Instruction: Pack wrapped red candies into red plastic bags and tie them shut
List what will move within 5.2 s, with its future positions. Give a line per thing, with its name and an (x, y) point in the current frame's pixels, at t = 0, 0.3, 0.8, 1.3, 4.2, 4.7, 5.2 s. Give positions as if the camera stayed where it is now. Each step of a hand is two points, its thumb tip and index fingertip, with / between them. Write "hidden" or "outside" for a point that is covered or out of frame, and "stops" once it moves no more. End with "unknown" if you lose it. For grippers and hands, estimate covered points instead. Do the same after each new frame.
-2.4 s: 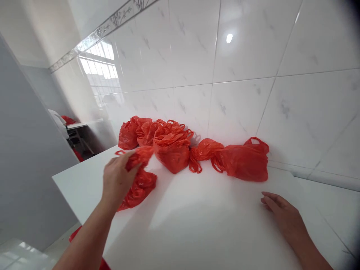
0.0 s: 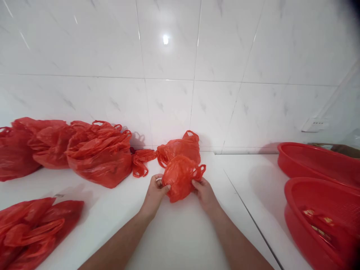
red plastic bag: (180, 177) (182, 180) (178, 183) (181, 170) (202, 212) (196, 214) (195, 209)
left hand: (171, 183)/(164, 176) (157, 179)/(154, 175) (187, 193)/(184, 189) (162, 176)/(162, 177) (184, 213)/(192, 202) (187, 236)/(193, 247) (186, 223)/(191, 205)
right hand: (193, 179)/(191, 176) (206, 177)/(207, 174) (191, 208)/(190, 210) (219, 185)/(220, 190) (216, 196)/(213, 188) (215, 194)/(213, 189) (216, 196)/(211, 185)

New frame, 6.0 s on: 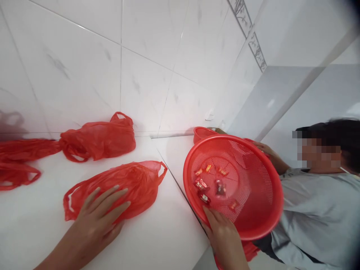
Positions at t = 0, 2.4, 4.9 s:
large red plastic colander: (233, 186) (225, 179) (225, 179)
handful of red wrapped candies: (204, 177) (197, 153) (123, 191)
handful of dark red wrapped candies: (220, 188) hidden (200, 153)
left hand: (120, 216)/(131, 206) (76, 192)/(75, 182) (79, 195)/(81, 184)
right hand: (206, 220)/(204, 208) (191, 158)/(189, 153) (190, 156)/(191, 150)

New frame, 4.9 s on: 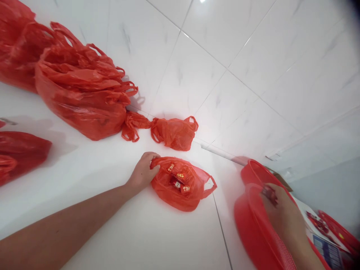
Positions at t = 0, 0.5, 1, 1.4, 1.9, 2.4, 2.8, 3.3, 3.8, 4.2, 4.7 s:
red plastic bag: (179, 184) (177, 184) (178, 184) (179, 184) (176, 182) (177, 181) (178, 180) (178, 179) (180, 179) (178, 177) (176, 177)
handful of dark red wrapped candies: (269, 195) (181, 173) stops
left hand: (158, 165)/(161, 158) (159, 165)/(160, 158) (159, 163)/(159, 155) (159, 163)/(156, 153) (156, 171)/(157, 157) (162, 171)/(162, 158) (161, 170)/(161, 158) (162, 169)/(159, 154) (160, 165)/(154, 152) stops
right hand: (256, 191)/(257, 185) (195, 178)/(195, 165) (215, 186)/(216, 183) (205, 182)/(209, 178) (200, 180)/(206, 172) (200, 176)/(204, 170) (199, 176)/(204, 168) (196, 176)/(200, 169) (201, 175)/(202, 169) (199, 177)/(203, 168) (199, 175)/(205, 164)

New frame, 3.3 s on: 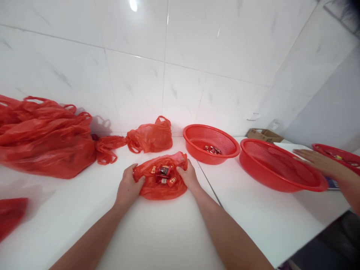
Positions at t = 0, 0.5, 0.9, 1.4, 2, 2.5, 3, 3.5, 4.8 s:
left hand: (142, 175)/(136, 164) (138, 173)/(130, 164) (138, 173)/(130, 165) (133, 175)/(128, 165) (137, 173)/(132, 165) (137, 175)/(134, 167) (134, 175)/(132, 166) (135, 176)/(132, 166) (136, 173)/(134, 166)
right hand: (178, 167)/(180, 159) (182, 164)/(182, 159) (181, 166)/(183, 157) (181, 165)/(184, 153) (177, 170)/(180, 154) (180, 162)/(182, 154) (184, 160)/(188, 152) stops

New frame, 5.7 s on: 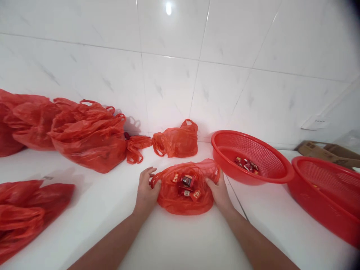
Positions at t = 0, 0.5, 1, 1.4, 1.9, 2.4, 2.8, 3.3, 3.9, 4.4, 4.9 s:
red plastic bag: (186, 187) (183, 186) (182, 186) (180, 188) (179, 186) (179, 186) (179, 186) (179, 186) (179, 186) (179, 186) (181, 188)
handful of red wrapped candies: (186, 190) (186, 190) (188, 187) (187, 188) (185, 188) (180, 187) (179, 184) (182, 189) stops
left hand: (159, 180)/(157, 170) (186, 195)/(193, 196) (185, 193)/(187, 182) (185, 195)/(184, 181) (185, 192)/(184, 181) (176, 183)/(176, 186) (175, 180)/(178, 178) (180, 188)/(179, 191) stops
right hand: (208, 177)/(216, 164) (202, 194)/(194, 186) (197, 179)/(190, 176) (194, 182)/(191, 178) (191, 191)/(186, 187) (193, 186)/(191, 183) (189, 184)/(182, 176) (191, 186)/(189, 181) (188, 183)/(184, 180) (191, 183)/(186, 180) (191, 176)/(189, 175)

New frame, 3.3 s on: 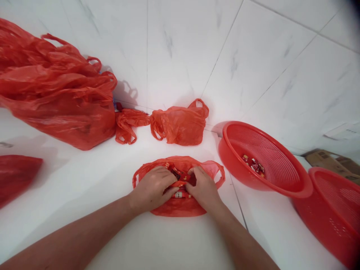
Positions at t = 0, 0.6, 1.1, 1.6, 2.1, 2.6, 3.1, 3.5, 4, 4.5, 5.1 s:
handful of red wrapped candies: (179, 185) (179, 186) (180, 186) (180, 184) (181, 181) (183, 183) (186, 181) (192, 180) (183, 185) (183, 186) (180, 187)
left hand: (177, 186)/(176, 189) (179, 187)/(175, 191) (178, 186)/(175, 191) (177, 185)/(173, 189) (176, 184)/(173, 186) (176, 183)/(174, 183) (178, 181)/(180, 179) (186, 187)/(184, 188) (167, 170)/(169, 168) (166, 171)/(174, 164) (165, 170)/(174, 160)
right hand: (189, 182)/(189, 177) (187, 178)/(183, 175) (191, 180)/(186, 175) (193, 172)/(190, 170) (193, 175)/(190, 169) (194, 204)/(191, 196) (199, 185)/(199, 182) (201, 181)/(202, 180) (192, 191)/(192, 191) (195, 188)/(192, 188) (181, 216)/(181, 223)

